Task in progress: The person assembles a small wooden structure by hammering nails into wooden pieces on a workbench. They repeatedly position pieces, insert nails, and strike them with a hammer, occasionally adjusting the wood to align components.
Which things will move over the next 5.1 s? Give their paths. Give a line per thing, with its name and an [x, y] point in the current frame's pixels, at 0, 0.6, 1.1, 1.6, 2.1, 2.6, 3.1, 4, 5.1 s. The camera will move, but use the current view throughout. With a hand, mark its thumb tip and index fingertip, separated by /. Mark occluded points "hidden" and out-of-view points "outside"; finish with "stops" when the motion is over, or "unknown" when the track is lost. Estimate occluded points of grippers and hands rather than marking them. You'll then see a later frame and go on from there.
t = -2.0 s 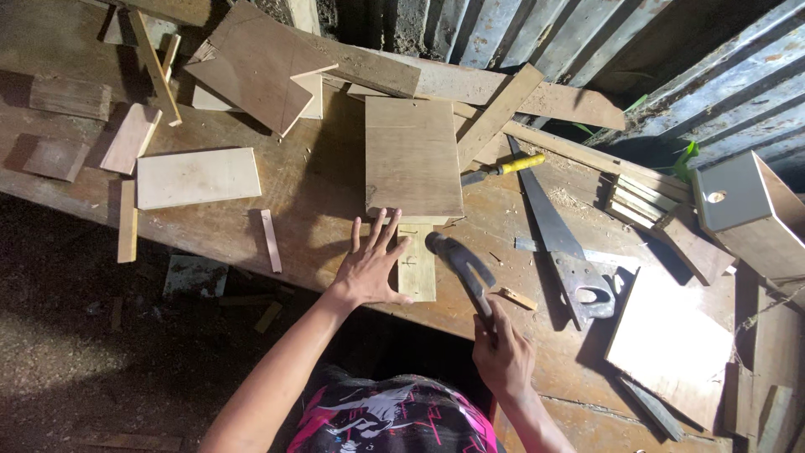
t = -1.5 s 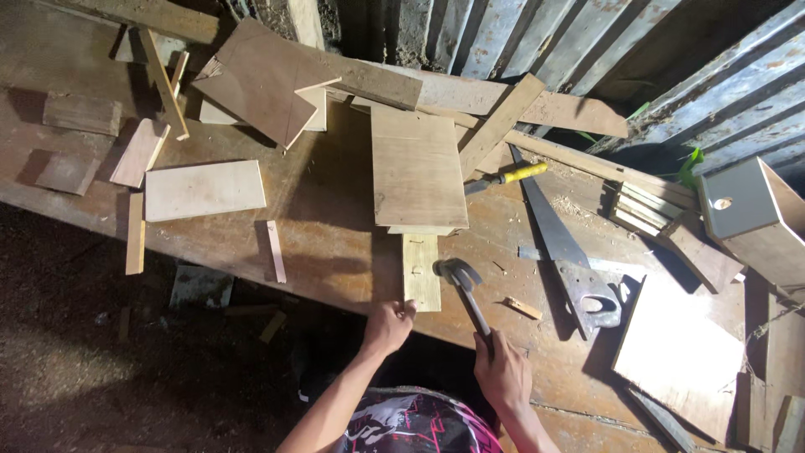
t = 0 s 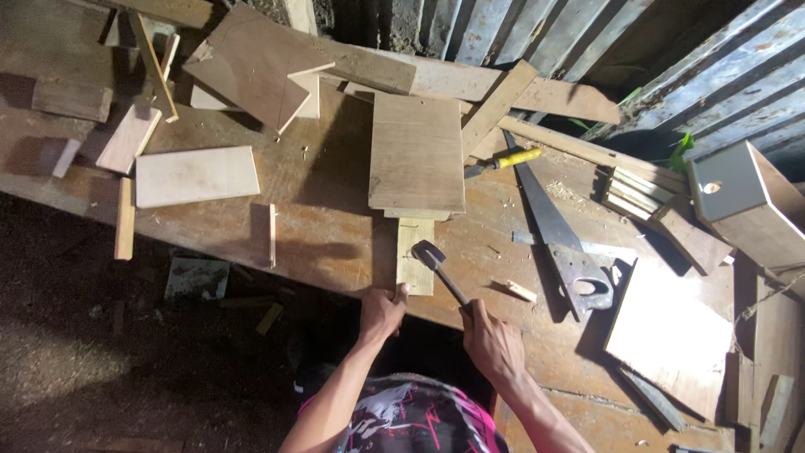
claw hammer: [448, 281] [453, 275] [453, 274] [459, 275] [442, 277] [450, 277] [498, 253] [469, 236] [453, 243]
right hand: [463, 313]/[474, 311] [468, 311]/[479, 307] [468, 309]/[479, 306] [471, 311]/[483, 312] [461, 310]/[473, 308] [463, 309]/[474, 304] [478, 282]/[488, 269] [475, 279]/[485, 279] [458, 286]/[467, 288]

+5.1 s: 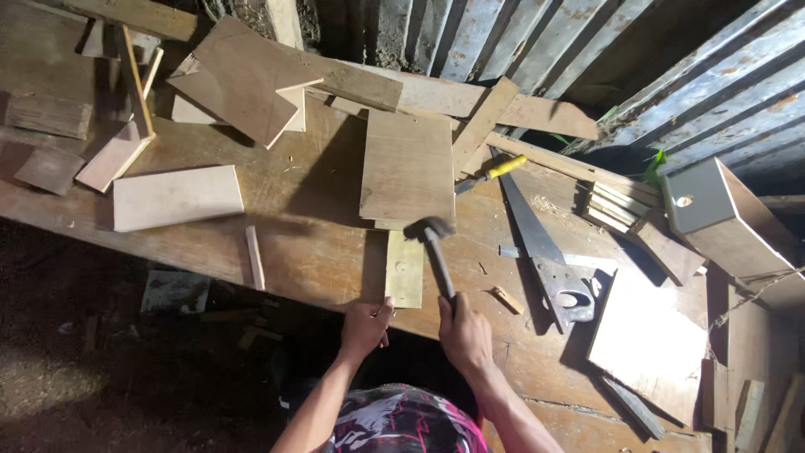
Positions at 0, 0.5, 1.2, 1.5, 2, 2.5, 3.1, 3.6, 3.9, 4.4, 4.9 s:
claw hammer: [438, 258] [425, 265] [426, 267] [485, 292] [497, 314] [495, 315] [493, 314] [494, 313] [495, 313] [499, 308] [447, 277]
wooden assembly of plywood panels on a stick: [407, 195] [406, 196] [404, 199] [408, 202] [411, 208] [415, 205] [438, 215] [478, 228] [457, 247] [431, 244] [429, 236]
left hand: [393, 301]/[385, 332] [392, 302]/[386, 332] [390, 302]/[382, 335] [396, 295]/[377, 303] [432, 292]/[384, 253] [430, 289]/[393, 255] [428, 319]/[415, 271] [407, 317]/[452, 301] [395, 300]/[450, 300] [352, 280]/[387, 296] [365, 314]/[379, 319]
right hand: [443, 301]/[452, 303] [433, 302]/[446, 304] [436, 307]/[447, 310] [481, 326]/[490, 333] [488, 346]/[501, 363] [485, 343]/[498, 359] [484, 344]/[497, 360] [486, 344]/[500, 361] [487, 347]/[500, 363] [493, 344]/[507, 349] [462, 314]/[474, 310]

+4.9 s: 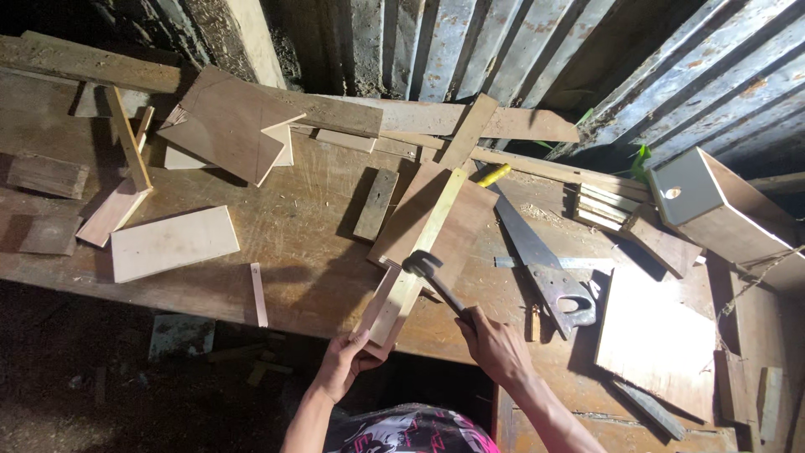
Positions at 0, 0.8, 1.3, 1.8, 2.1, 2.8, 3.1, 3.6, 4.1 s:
claw hammer: [441, 287] [449, 263] [448, 269] [436, 284] [466, 258] [459, 261] [423, 289] [443, 296] [456, 287]
wooden assembly of plywood panels on a stick: [421, 248] [419, 241] [418, 240] [418, 240] [418, 239] [422, 238] [424, 233] [428, 233] [437, 233]
left hand: [365, 332]/[380, 336] [364, 328]/[375, 332] [368, 326]/[379, 327] [369, 325]/[379, 329] [373, 326]/[380, 327] [377, 317]/[384, 320] [378, 316]/[384, 316] [378, 310]/[386, 313] [385, 314]/[390, 313]
right hand: [461, 323]/[472, 318] [459, 307]/[469, 307] [461, 309]/[471, 309] [454, 322]/[467, 320] [464, 307]/[475, 306] [459, 303]/[471, 301] [443, 328]/[453, 324] [450, 337]/[462, 336] [465, 331]/[477, 330]

